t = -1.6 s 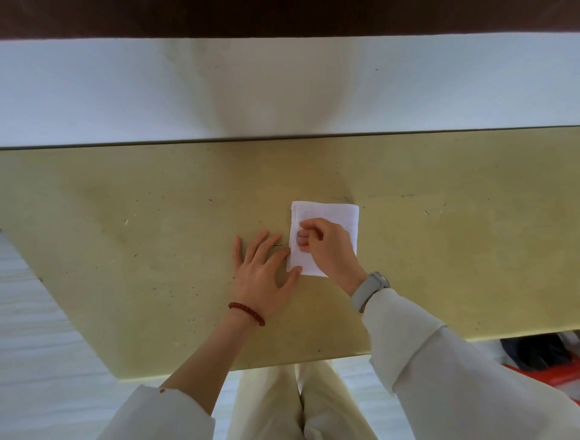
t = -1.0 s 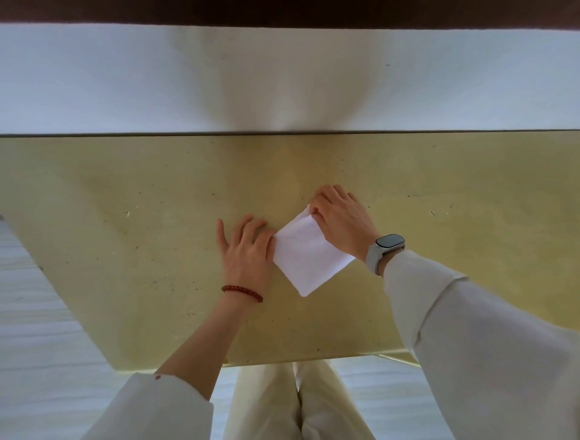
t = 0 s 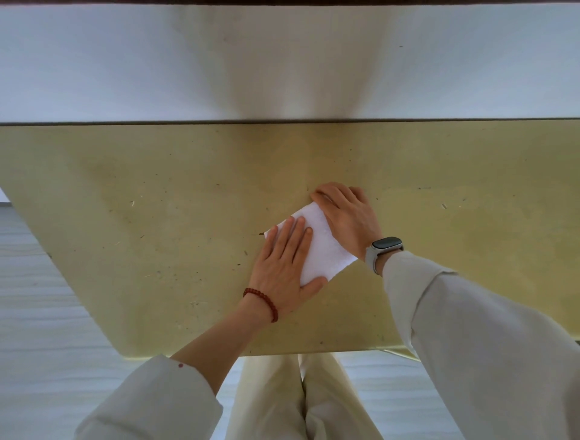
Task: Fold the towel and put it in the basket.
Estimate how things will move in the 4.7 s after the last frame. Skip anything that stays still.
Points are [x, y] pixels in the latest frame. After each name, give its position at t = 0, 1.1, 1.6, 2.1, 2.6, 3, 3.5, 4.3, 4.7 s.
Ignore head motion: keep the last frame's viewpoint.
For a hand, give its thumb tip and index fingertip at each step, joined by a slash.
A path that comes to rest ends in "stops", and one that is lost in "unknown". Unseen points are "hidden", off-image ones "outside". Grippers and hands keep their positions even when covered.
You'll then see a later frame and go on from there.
folded white towel: [311, 246] [318, 243] [168, 358] outside hidden hidden hidden hidden hidden
left hand: [323, 269]/[303, 228] [307, 260]/[290, 225] [167, 401]/[164, 338] outside unknown
right hand: [329, 207]/[317, 198] [328, 222]/[334, 230] [160, 371]/[127, 393] outside unknown

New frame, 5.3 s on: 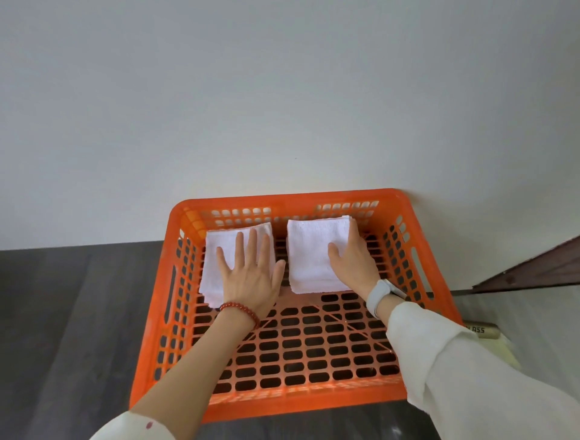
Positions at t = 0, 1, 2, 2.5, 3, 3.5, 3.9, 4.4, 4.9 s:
folded white towel: [319, 252] [306, 253] [307, 253] [307, 252] [305, 246] stops
stack of folded white towels: [321, 277] [309, 277] [311, 273] [311, 275] [314, 281] [313, 277] stops
left hand: [282, 259]/[265, 227] [252, 269]/[246, 242] [238, 258]/[210, 241] [245, 268]/[233, 249] [248, 328]/[257, 314] [258, 303]/[265, 290] [259, 308]/[260, 308] [253, 298]/[251, 289] [267, 281]/[264, 250]
right hand: [331, 242]/[349, 215] [331, 242]/[341, 221] [288, 276]/[282, 249] [292, 286]/[290, 273] [303, 316]/[302, 309] [295, 299]/[284, 283] [288, 303]/[286, 297] [287, 293]/[292, 295] [290, 288]/[291, 266]

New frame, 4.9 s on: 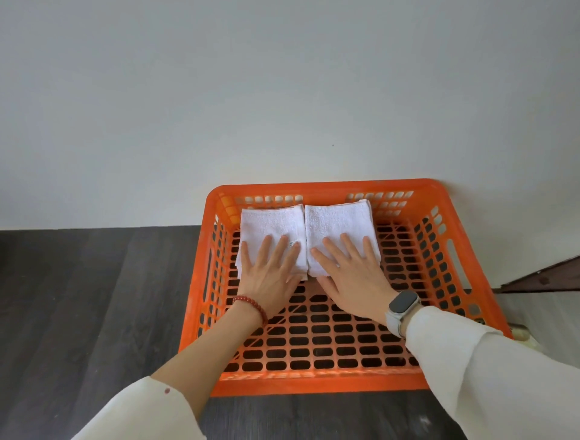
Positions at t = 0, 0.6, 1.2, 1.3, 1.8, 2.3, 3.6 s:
left hand: [299, 268]/[296, 237] [299, 235]/[297, 211] [284, 276]/[293, 230] [281, 273]/[291, 228] [281, 267]/[291, 222] [253, 256]/[270, 220] [289, 296]/[290, 274]
right hand: [321, 275]/[322, 254] [315, 244]/[307, 220] [331, 280]/[320, 234] [332, 284]/[322, 237] [324, 281]/[317, 235] [282, 288]/[274, 275] [333, 285]/[320, 268]

